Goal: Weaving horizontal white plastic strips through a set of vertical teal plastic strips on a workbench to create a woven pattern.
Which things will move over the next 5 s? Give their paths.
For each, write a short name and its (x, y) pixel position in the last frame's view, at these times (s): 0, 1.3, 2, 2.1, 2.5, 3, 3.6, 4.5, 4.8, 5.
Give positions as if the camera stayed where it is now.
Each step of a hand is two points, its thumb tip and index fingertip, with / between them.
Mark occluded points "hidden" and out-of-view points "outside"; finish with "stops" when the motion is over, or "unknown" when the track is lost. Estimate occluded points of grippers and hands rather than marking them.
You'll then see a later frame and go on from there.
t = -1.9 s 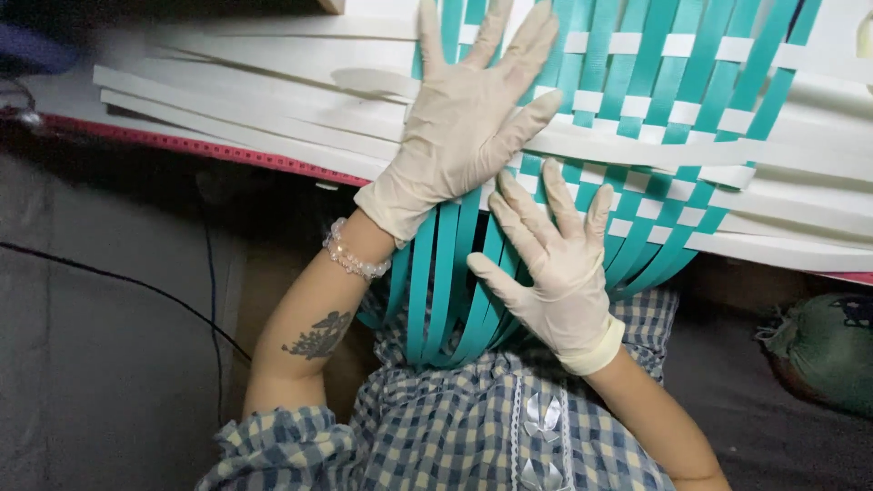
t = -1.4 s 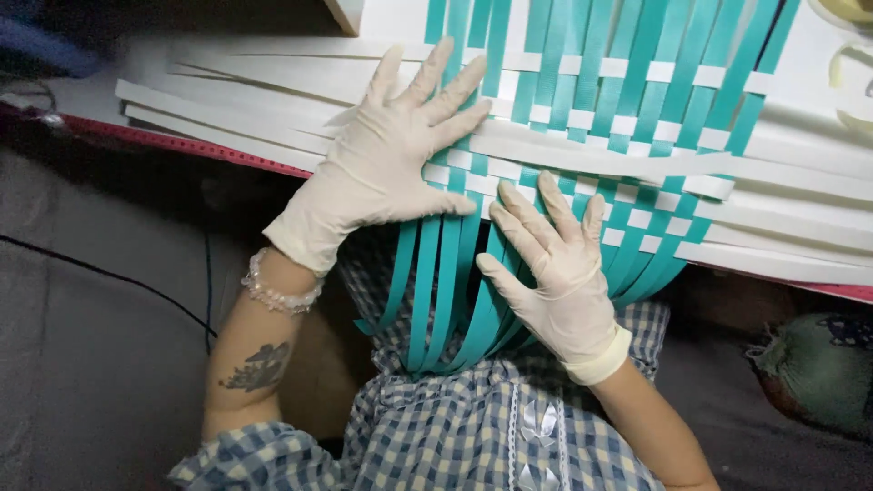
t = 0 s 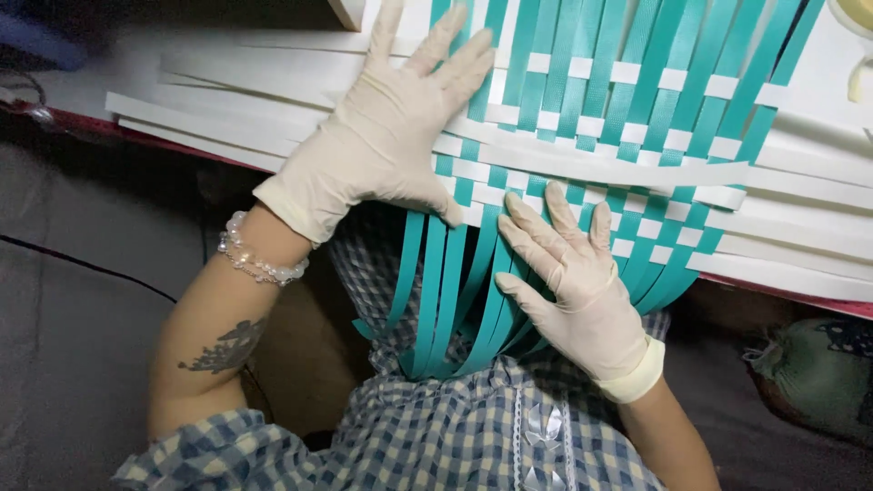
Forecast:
left hand: (466, 234)/(496, 48) (455, 250)/(498, 67) (487, 236)/(510, 51) (482, 229)/(497, 56) (473, 244)/(512, 66) (463, 247)/(500, 65) (440, 253)/(478, 85) (420, 244)/(463, 70) (421, 242)/(462, 62) (420, 240)/(454, 67)

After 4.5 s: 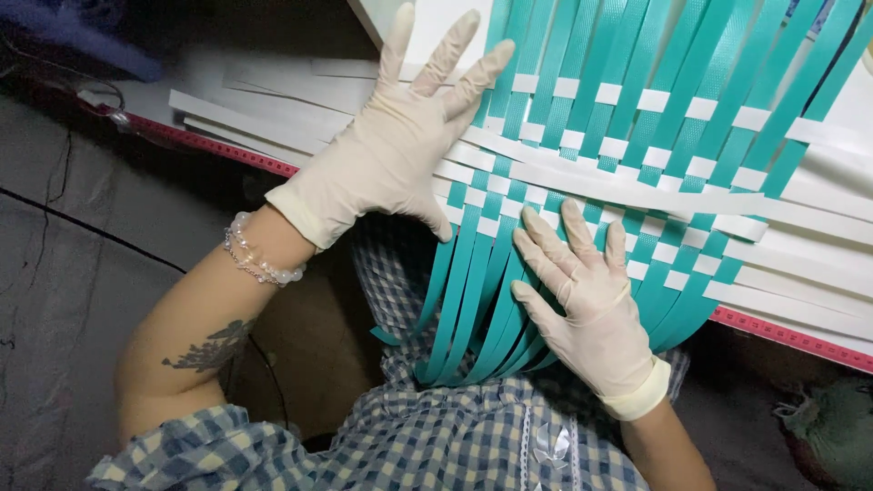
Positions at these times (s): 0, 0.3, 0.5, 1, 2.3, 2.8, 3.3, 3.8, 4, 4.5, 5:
teal and white woven strip mat: (611, 194) (613, 195) (609, 197) (617, 205) (618, 201) (604, 201) (607, 203) (600, 201) stops
left hand: (443, 249)/(497, 84) (444, 247)/(497, 77) (444, 245)/(489, 81) (517, 198)/(515, 116) (586, 232)/(566, 89) (588, 217)/(556, 84) (591, 219)/(558, 70) (601, 241)/(575, 91) (609, 235)/(563, 105) (615, 237)/(572, 99) (621, 238)/(559, 123)
right hand: (517, 285)/(516, 231) (516, 286)/(515, 232) (516, 288)/(514, 234) (514, 295)/(513, 240) (766, 170)/(805, 125) (649, 163)/(691, 135) (654, 162)/(691, 141) (620, 158)/(651, 121) (620, 155)/(650, 122) (635, 144)/(646, 135) (652, 133)/(641, 134)

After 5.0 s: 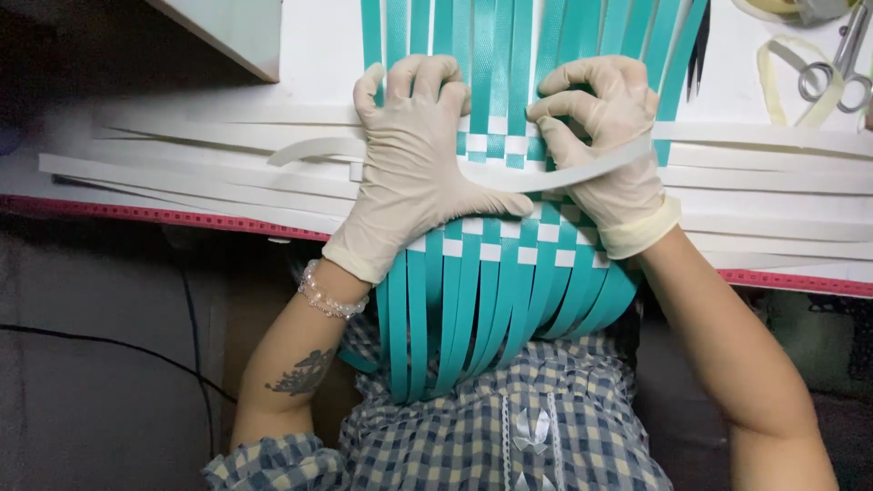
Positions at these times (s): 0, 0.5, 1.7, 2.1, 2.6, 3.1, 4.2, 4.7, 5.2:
short curved white plastic strip: (467, 175) (467, 175) (467, 175) (467, 175) (467, 175) (467, 175) (467, 175) (467, 188) (433, 183)
left hand: (535, 221)/(457, 121) (460, 303)/(467, 128) (459, 294)/(465, 142) (468, 287)/(467, 139) (464, 279)/(464, 135) (463, 272)/(467, 125) (460, 257)/(491, 133) (487, 186)/(453, 178) (470, 164)/(443, 169)
right hand: (544, 116)/(535, 118) (558, 307)/(541, 133) (565, 274)/(526, 152) (559, 282)/(527, 153) (555, 281)/(523, 156) (556, 280)/(526, 146) (575, 260)/(549, 148) (610, 245)/(627, 136) (613, 240)/(635, 139)

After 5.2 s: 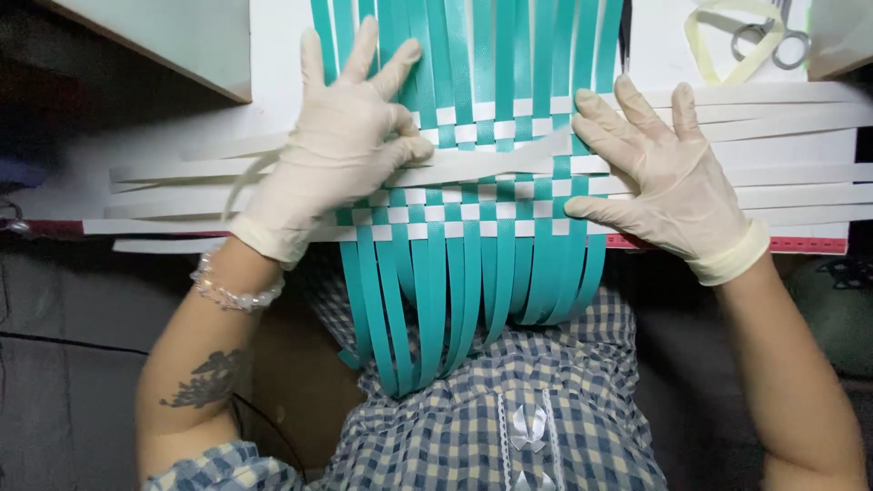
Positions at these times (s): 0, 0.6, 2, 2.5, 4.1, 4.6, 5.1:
teal and white woven strip mat: (467, 170) (465, 175) (457, 186) (463, 177) (472, 179) (473, 171) (473, 171)
short curved white plastic strip: (402, 173) (411, 181) (429, 181) (430, 168) (421, 174) stops
left hand: (433, 153)/(411, 160) (404, 203)/(382, 107) (424, 234)/(376, 119) (289, 161)/(272, 167) (461, 259)/(427, 171) (463, 249)/(430, 169) (465, 243)/(427, 161)
right hand: (571, 214)/(576, 117) (568, 219)/(577, 116) (541, 153)/(567, 190) (553, 152)/(597, 177) (707, 398)/(678, 413) unknown

